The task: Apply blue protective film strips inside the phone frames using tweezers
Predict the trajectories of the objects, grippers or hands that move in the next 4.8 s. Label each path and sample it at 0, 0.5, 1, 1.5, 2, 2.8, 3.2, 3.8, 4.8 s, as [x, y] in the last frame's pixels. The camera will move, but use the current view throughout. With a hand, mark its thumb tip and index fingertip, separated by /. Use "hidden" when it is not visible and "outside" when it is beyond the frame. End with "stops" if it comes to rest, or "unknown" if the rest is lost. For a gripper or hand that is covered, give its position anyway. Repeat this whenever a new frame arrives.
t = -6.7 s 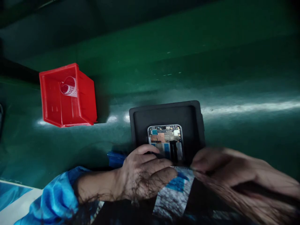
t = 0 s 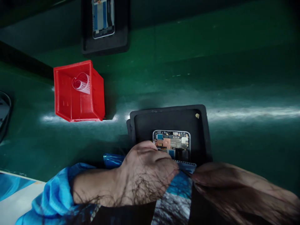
black tweezers: hidden hidden [253, 188] [248, 196] [250, 209] [252, 209] [251, 207] [269, 165] [266, 175]

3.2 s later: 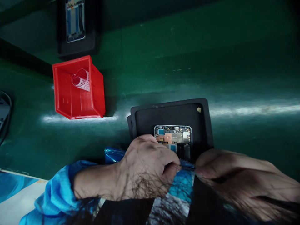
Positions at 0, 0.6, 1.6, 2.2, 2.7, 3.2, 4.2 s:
black tweezers: [255, 197] [274, 155] [271, 165] [269, 173] [259, 198] [259, 197] [261, 196]
white sticker backing sheet: [172, 195] [175, 192] [176, 192] [176, 193] [174, 194] [180, 193] [175, 193]
left hand: [176, 166]/[176, 171] [177, 165]/[177, 169] [177, 166]/[178, 168] [179, 167]/[179, 168] [175, 174]/[181, 171] [174, 173]/[180, 173] [174, 171]/[175, 175]
right hand: [222, 193]/[224, 199] [210, 146]/[230, 155] [210, 152]/[223, 162] [209, 156]/[220, 166] [224, 188]/[212, 191] unknown

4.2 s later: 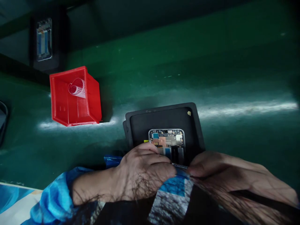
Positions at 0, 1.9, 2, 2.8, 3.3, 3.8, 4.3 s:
black tweezers: [244, 195] [273, 175] [271, 178] [258, 202] [251, 216] hidden hidden
blue film strip sheet: [151, 173] hidden [152, 192] [145, 190] [146, 178] [142, 179] [138, 197]
white sticker backing sheet: [171, 197] hidden [179, 215] [168, 215] [172, 197] [233, 160] [212, 205]
black tray with yellowish speck: [165, 154] [165, 154] [167, 141] [188, 25] hidden hidden hidden
phone frame with yellow tab: [167, 159] [167, 159] [169, 145] [179, 26] hidden hidden hidden
right hand: [212, 183]/[209, 192] [223, 150]/[224, 144] unknown

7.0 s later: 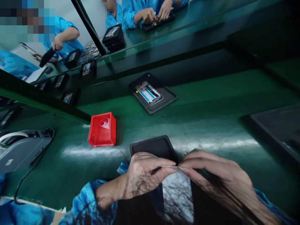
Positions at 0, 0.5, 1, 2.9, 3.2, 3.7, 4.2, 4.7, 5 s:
black tweezers: [218, 186] [219, 189] [220, 192] [190, 171] [190, 168] [191, 169] [188, 169] [192, 169] [191, 163]
blue film strip sheet: [140, 178] [132, 176] [124, 175] [153, 176] stops
white sticker backing sheet: [177, 193] [177, 196] [177, 199] [155, 197] stops

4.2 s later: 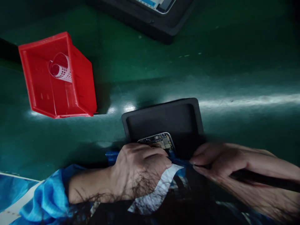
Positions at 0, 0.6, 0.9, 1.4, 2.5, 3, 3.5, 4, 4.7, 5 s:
black tweezers: [246, 175] [245, 170] [244, 159] [252, 157] hidden hidden outside outside hidden hidden
blue film strip sheet: [150, 160] [150, 160] [149, 159] [148, 160] [146, 162] [146, 161] [164, 154] [165, 151] stops
white sticker backing sheet: [157, 191] [156, 192] [156, 191] [155, 194] [154, 195] [155, 193] [172, 184] [170, 179] [170, 177] [170, 176]
left hand: [162, 165]/[170, 166] [165, 167]/[169, 169] [165, 168]/[169, 169] [167, 166]/[169, 169] [166, 169]/[166, 168] [163, 162]/[166, 163] [179, 154]/[178, 152] [175, 152]/[180, 149] [170, 149]/[178, 149] [171, 149]/[177, 149]
right hand: [211, 175]/[216, 182] [204, 166]/[219, 171] [201, 163]/[218, 163] [204, 163]/[228, 168] unknown

